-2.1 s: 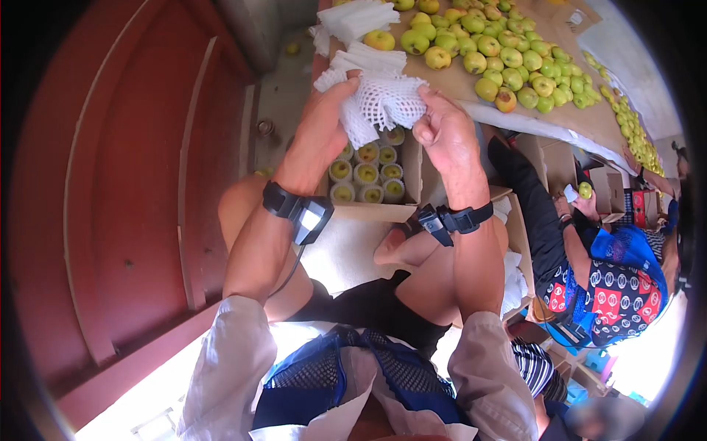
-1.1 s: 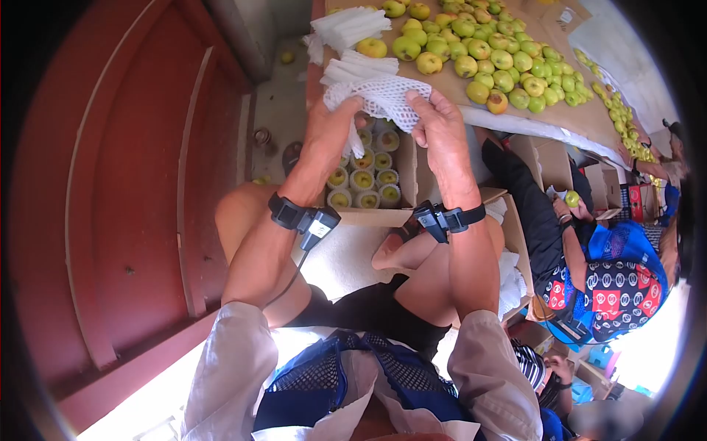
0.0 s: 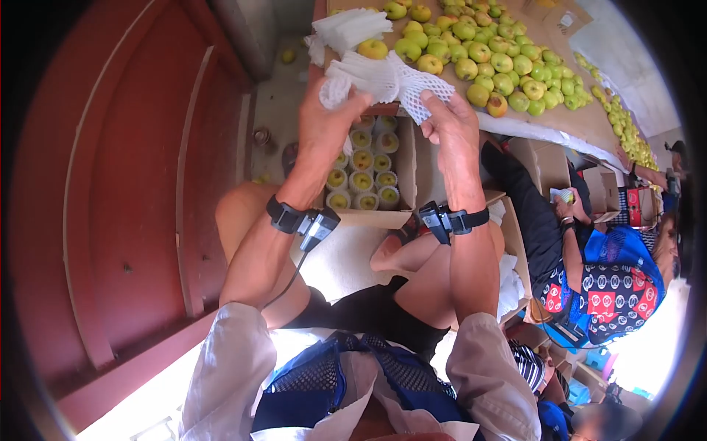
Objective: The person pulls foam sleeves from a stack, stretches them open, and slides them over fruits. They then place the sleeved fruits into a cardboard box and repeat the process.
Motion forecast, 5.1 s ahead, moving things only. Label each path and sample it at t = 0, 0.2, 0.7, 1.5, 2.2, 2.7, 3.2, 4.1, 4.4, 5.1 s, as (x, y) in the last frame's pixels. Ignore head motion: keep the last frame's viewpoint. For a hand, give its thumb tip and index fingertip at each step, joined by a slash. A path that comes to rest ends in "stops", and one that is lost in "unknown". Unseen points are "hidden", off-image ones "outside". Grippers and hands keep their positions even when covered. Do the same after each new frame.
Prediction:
white foam net sleeve: (407, 86) (407, 88) (376, 92) (393, 110) (404, 108) (418, 104) (404, 120) (370, 121) (363, 117) (396, 127)
folded white foam net sleeve: (336, 95) (364, 114) (336, 97) (348, 103) (363, 119) (375, 129) (383, 129) hidden hidden hidden
left hand: (373, 96)/(363, 92) (397, 113)/(387, 102) (361, 100)/(356, 86) (375, 97)/(373, 97) (388, 104)/(387, 103) (384, 101)/(390, 99) (393, 92)/(402, 92) (383, 99)/(383, 94) (366, 84)/(370, 83) (406, 69)/(406, 83)
right hand: (426, 94)/(422, 91) (419, 93)/(417, 91) (390, 106)/(402, 88) (402, 100)/(407, 97) (398, 119)/(412, 100) (422, 112)/(426, 96) (402, 120)/(405, 101) (362, 148)/(371, 115) (368, 142)/(377, 122) (405, 144)/(407, 139)

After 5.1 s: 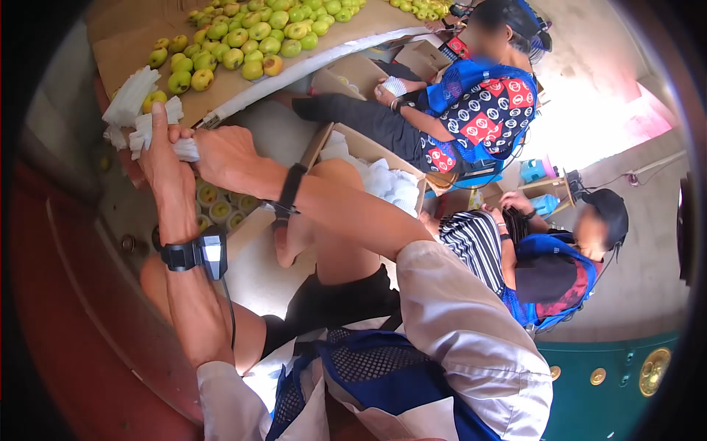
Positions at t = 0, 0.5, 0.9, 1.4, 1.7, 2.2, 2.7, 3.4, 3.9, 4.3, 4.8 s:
white foam net sleeve: (183, 149) (218, 262) (231, 313) (226, 293) (220, 292) (163, 170) (142, 85) (152, 115) hidden hidden hidden
left hand: (159, 105)/(167, 114) (149, 205)/(193, 254) (174, 254)/(211, 302) (171, 242)/(199, 285) (160, 245)/(196, 279) (99, 165)/(125, 158) (78, 127)/(87, 127) (151, 139)/(147, 121) (146, 141)/(145, 116) (163, 122)/(161, 112) (186, 126)/(187, 114)
right hand: (200, 155)/(201, 150) (232, 297)/(227, 286) (268, 313)/(300, 343) (295, 296)/(301, 323) (263, 294)/(292, 315) (177, 189)/(170, 143) (148, 92)/(148, 75) (162, 111)/(158, 93) (274, 67)/(274, 50) (360, 167)/(357, 162) (344, 171)/(332, 144)

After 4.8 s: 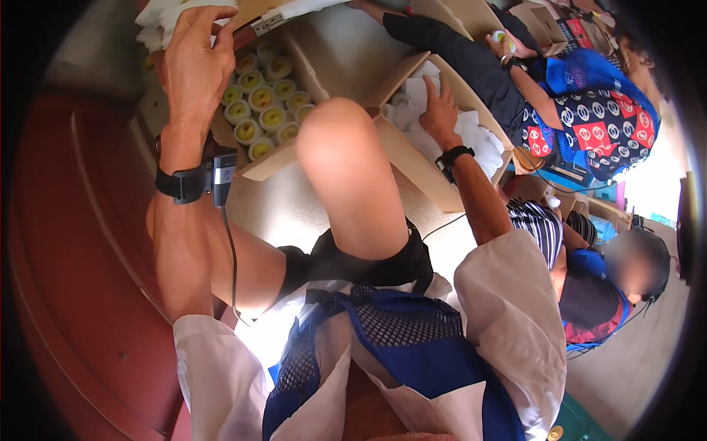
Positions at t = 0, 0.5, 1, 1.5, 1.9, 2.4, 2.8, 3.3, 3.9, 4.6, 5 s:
white foam mesh sleeve: hidden (445, 93) (482, 73) outside (214, 25) (202, 57) (213, 56) (165, 97) (172, 49) (226, 60) (230, 44)
curled white foam mesh sleeve: hidden (453, 99) (500, 88) outside (266, 19) (272, 47) (276, 61) (242, 81) (262, 110) (273, 85) (267, 80)
left hand: (234, 21)/(237, 6) (225, 23)/(229, 11) (257, 34)/(265, 26) (222, 14)/outside (182, 53)/(195, 31) (160, 73)/(178, 45) (171, 70)/(193, 47) (125, 83)/(150, 60) (144, 73)/(145, 70) (212, 80)/(192, 62) (215, 70)/(201, 46)
right hand: (432, 111)/(427, 77) (446, 98)/(451, 92) (502, 92)/(491, 71) outside outside/(224, 0) (253, 7)/(211, 32) (261, 24)/(232, 39) (250, 57)/(214, 48) (211, 67)/(222, 73) (240, 34)/(243, 39) (247, 39)/(261, 37)

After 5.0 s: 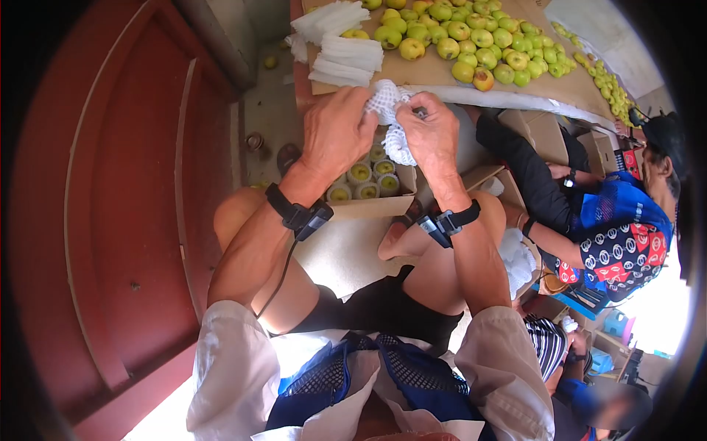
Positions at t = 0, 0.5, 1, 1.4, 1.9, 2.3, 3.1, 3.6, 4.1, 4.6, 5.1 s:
white foam mesh sleeve: (387, 103) (399, 108) (384, 132) (385, 134) (381, 119) (382, 120) (381, 115) (378, 116) (375, 115) (377, 117) (367, 135)
curled white foam mesh sleeve: (399, 146) (415, 138) (417, 149) (418, 151) (422, 155) (413, 156) (420, 161) (419, 161) (423, 163) (423, 164) (427, 187)
left hand: (369, 116)/(367, 90) (391, 130)/(388, 129) (377, 126)/(386, 102) (374, 127)/(371, 114) (357, 88)/(360, 100) (371, 116)/(371, 112) (362, 112)/(362, 100) (362, 111)/(361, 105) (359, 108)/(359, 101) (357, 116)/(360, 102) (336, 116)/(348, 106)
right hand: (399, 106)/(407, 110) (415, 98)/(415, 103) (408, 110)/(408, 116) (408, 110)/(409, 117) (414, 108)/(411, 112) (405, 108)/(405, 114) (399, 128)/(391, 114) (401, 123)/(395, 108) (403, 121)/(395, 108) (401, 124)/(394, 107) (400, 157)/(387, 131)

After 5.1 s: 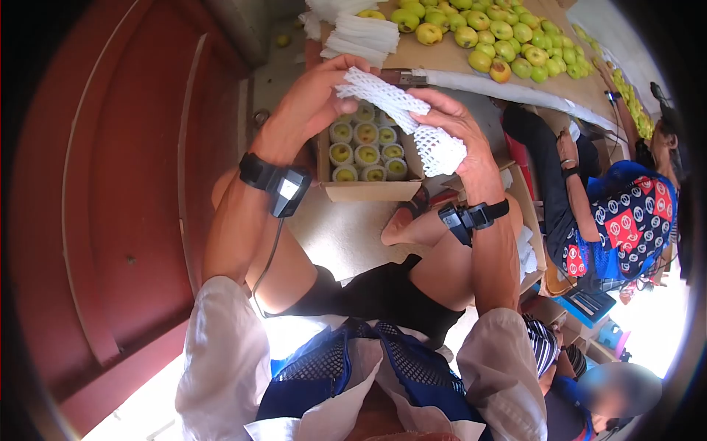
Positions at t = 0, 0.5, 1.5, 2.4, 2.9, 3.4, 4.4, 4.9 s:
white foam mesh sleeve: (383, 96) (388, 73) (378, 91) (374, 97) (371, 104) (364, 98) (371, 103) (367, 78)
curled white foam mesh sleeve: (440, 151) (428, 133) (406, 155) (405, 167) (402, 164) (396, 174) (399, 164) (400, 142)
left hand: (355, 76)/(367, 68) (369, 64)/(389, 68) (380, 63)/(400, 74) (368, 44)/(382, 73) (371, 36)/(375, 61) (368, 35)/(375, 73) (365, 28)/(360, 56) (348, 17)/(364, 41)
right hand: (415, 118)/(403, 95) (416, 94)/(409, 72) (374, 116)/(367, 114) (369, 130)/(365, 135) (367, 119)/(361, 131) (360, 132)/(356, 140) (368, 119)/(361, 131) (369, 93)/(361, 112)

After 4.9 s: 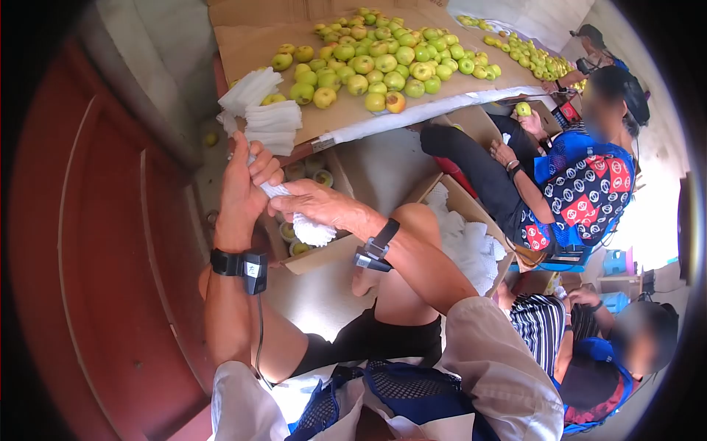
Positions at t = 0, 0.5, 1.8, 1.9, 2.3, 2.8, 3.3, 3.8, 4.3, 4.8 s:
white foam mesh sleeve: (268, 185) (262, 175) (268, 193) (269, 190) (248, 182) (211, 196) (213, 177) (216, 161) (211, 153) (200, 166)
curled white foam mesh sleeve: (314, 229) (310, 227) (311, 233) (312, 232) (300, 222) (255, 225) (252, 215) (256, 201) (265, 198) (291, 144)
left hand: (235, 132)/(255, 151) (228, 126)/(253, 153) (232, 132)/(244, 158) (234, 131)/(245, 158) (199, 138)/(221, 156) (162, 167)/(178, 178) (163, 149)/(178, 161) (170, 132)/(186, 144) (196, 121)/(211, 127) (193, 131)/(205, 136)
right hand: (273, 202)/(275, 215) (271, 200)/(275, 213) (270, 209)/(278, 221) (272, 207)/(279, 220) (250, 202)/(261, 209) (210, 207)/(222, 218) (217, 180)/(223, 192) (225, 160)/(228, 178) (229, 154)/(230, 176) (294, 106)/(276, 120)

